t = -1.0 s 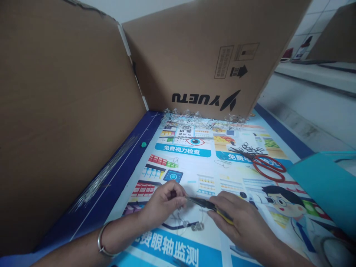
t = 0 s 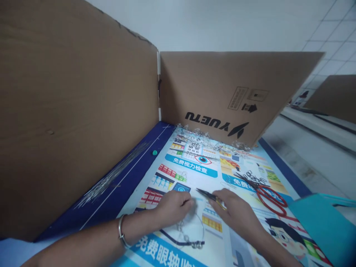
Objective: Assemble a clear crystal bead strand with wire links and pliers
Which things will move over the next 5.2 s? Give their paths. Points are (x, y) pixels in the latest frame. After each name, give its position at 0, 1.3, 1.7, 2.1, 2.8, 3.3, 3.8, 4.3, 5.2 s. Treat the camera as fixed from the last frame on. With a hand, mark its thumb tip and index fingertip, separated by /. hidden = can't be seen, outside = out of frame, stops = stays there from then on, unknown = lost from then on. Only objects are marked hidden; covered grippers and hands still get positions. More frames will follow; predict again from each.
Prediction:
yellow-handled needle-nose pliers: (214, 198) (200, 187) (204, 191) (203, 197) (216, 222) (214, 220) (215, 220) (216, 220) (215, 224)
clear crystal bead strand with wire links: (186, 236) (182, 227) (183, 229) (183, 228) (185, 234) (184, 236) (185, 239) stops
left hand: (191, 201)/(187, 210) (182, 179)/(177, 187) (182, 183)/(180, 191) (187, 191)/(182, 200) (188, 204)/(186, 209) (188, 204)/(186, 212) (190, 210)/(194, 210) (197, 210)/(198, 212) (193, 201)/(192, 209)
right hand: (213, 200)/(212, 198) (199, 188)/(199, 188) (202, 193)/(201, 197) (200, 199)/(199, 204) (215, 225)/(213, 218) (212, 221)/(212, 217) (215, 222)/(211, 216) (213, 223)/(209, 220) (213, 227)/(209, 221)

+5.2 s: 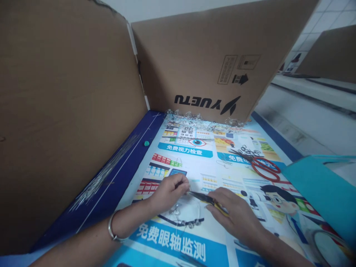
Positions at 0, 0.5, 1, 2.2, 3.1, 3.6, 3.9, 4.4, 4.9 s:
yellow-handled needle-nose pliers: (212, 201) (209, 205) (207, 205) (204, 204) (205, 204) (205, 203) (205, 202) (206, 204) (206, 205)
right hand: (210, 204)/(207, 199) (209, 209)/(205, 199) (205, 208)/(203, 200) (203, 207)/(200, 202) (204, 208)/(203, 203) (205, 207)/(204, 201) (205, 207)/(203, 201) (205, 207)/(205, 203) (206, 208)/(205, 206)

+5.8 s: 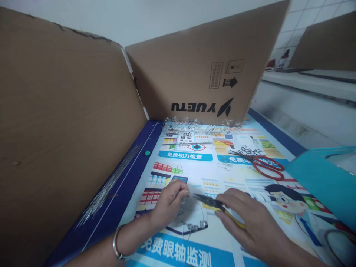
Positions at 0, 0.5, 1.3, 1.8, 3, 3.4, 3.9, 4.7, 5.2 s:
yellow-handled needle-nose pliers: (221, 206) (215, 212) (213, 211) (212, 210) (212, 206) (211, 206) (211, 208) (212, 211) (216, 207)
clear crystal bead strand with wire links: (188, 225) (187, 227) (186, 232) (186, 229) (188, 228) (185, 232) (186, 234) (184, 237) (186, 234)
left hand: (187, 190)/(187, 198) (188, 191)/(187, 198) (190, 191)/(189, 199) (190, 194)/(190, 200) (187, 196)/(190, 200) (187, 198)/(190, 203) (188, 200)/(190, 206) (185, 206)/(192, 212) (188, 202)/(191, 207)
right hand: (220, 212)/(215, 202) (215, 218)/(208, 210) (213, 215)/(210, 212) (212, 215)/(209, 210) (213, 210)/(209, 204) (212, 210)/(207, 204) (212, 211)/(207, 205) (213, 214)/(208, 209) (216, 210)/(212, 206)

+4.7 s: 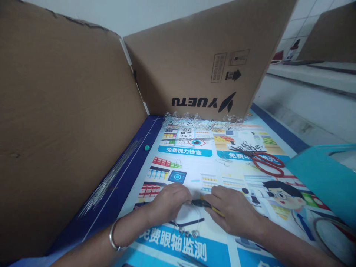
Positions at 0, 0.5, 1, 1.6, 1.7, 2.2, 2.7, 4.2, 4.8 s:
yellow-handled needle-nose pliers: (209, 205) (213, 201) (212, 198) (217, 197) (221, 204) (205, 212) (209, 198) (202, 186) (201, 188)
clear crystal bead strand with wire links: (181, 228) (182, 225) (182, 225) (184, 227) (184, 227) (186, 227) (186, 216) (183, 214) (188, 213)
left hand: (182, 199)/(190, 205) (185, 196)/(189, 200) (186, 196)/(189, 199) (181, 191)/(184, 194) (181, 191)/(184, 194) (182, 191)/(184, 193) (181, 187)/(184, 193) (179, 179)/(180, 186) (179, 179)/(179, 186)
right hand: (210, 208)/(206, 203) (213, 204)/(209, 200) (213, 202)/(211, 199) (217, 200)/(213, 195) (221, 209)/(216, 203) (204, 234)/(201, 210) (206, 210)/(204, 196) (198, 194)/(199, 184) (199, 194)/(197, 191)

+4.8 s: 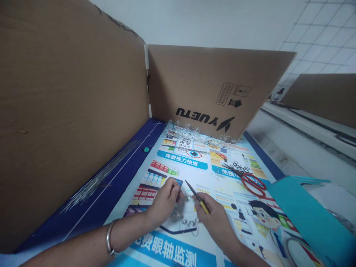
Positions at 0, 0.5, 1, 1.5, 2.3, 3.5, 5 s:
yellow-handled needle-nose pliers: (198, 198) (197, 200) (196, 203) (195, 203) (194, 203) (204, 210) (206, 213)
clear crystal bead strand with wire links: (184, 220) (186, 226) (184, 228) (184, 229) (184, 227) (182, 222) (178, 225)
left hand: (179, 186)/(179, 193) (184, 196)/(185, 200) (182, 193)/(184, 198) (184, 194)/(186, 199) (184, 194)/(185, 199) (181, 194)/(183, 198) (184, 200)/(186, 205)
right hand: (196, 203)/(193, 200) (197, 205)/(191, 200) (194, 207)/(190, 204) (194, 207)/(190, 204) (194, 208)/(190, 206) (203, 215)/(200, 205) (205, 216)/(200, 209)

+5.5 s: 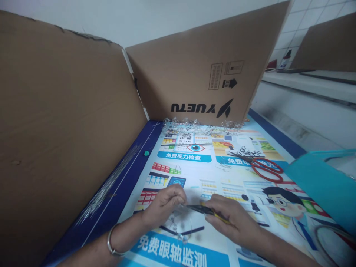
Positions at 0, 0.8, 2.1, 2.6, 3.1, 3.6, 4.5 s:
yellow-handled needle-nose pliers: (212, 212) (212, 214) (213, 198) (208, 209) (208, 209) (210, 203) (212, 189)
clear crystal bead strand with wire links: (177, 230) (176, 229) (179, 213) (178, 217) (177, 216) (177, 217) (182, 230)
left hand: (184, 195)/(184, 205) (184, 196)/(184, 207) (175, 182)/(173, 188) (177, 188)/(177, 190) (177, 188)/(177, 187) (176, 186)/(176, 190) (181, 195)/(181, 199)
right hand: (207, 215)/(205, 214) (206, 219)/(207, 221) (210, 201)/(209, 199) (209, 214)/(203, 205) (209, 213)/(203, 204) (209, 209)/(205, 200) (211, 193)/(209, 186)

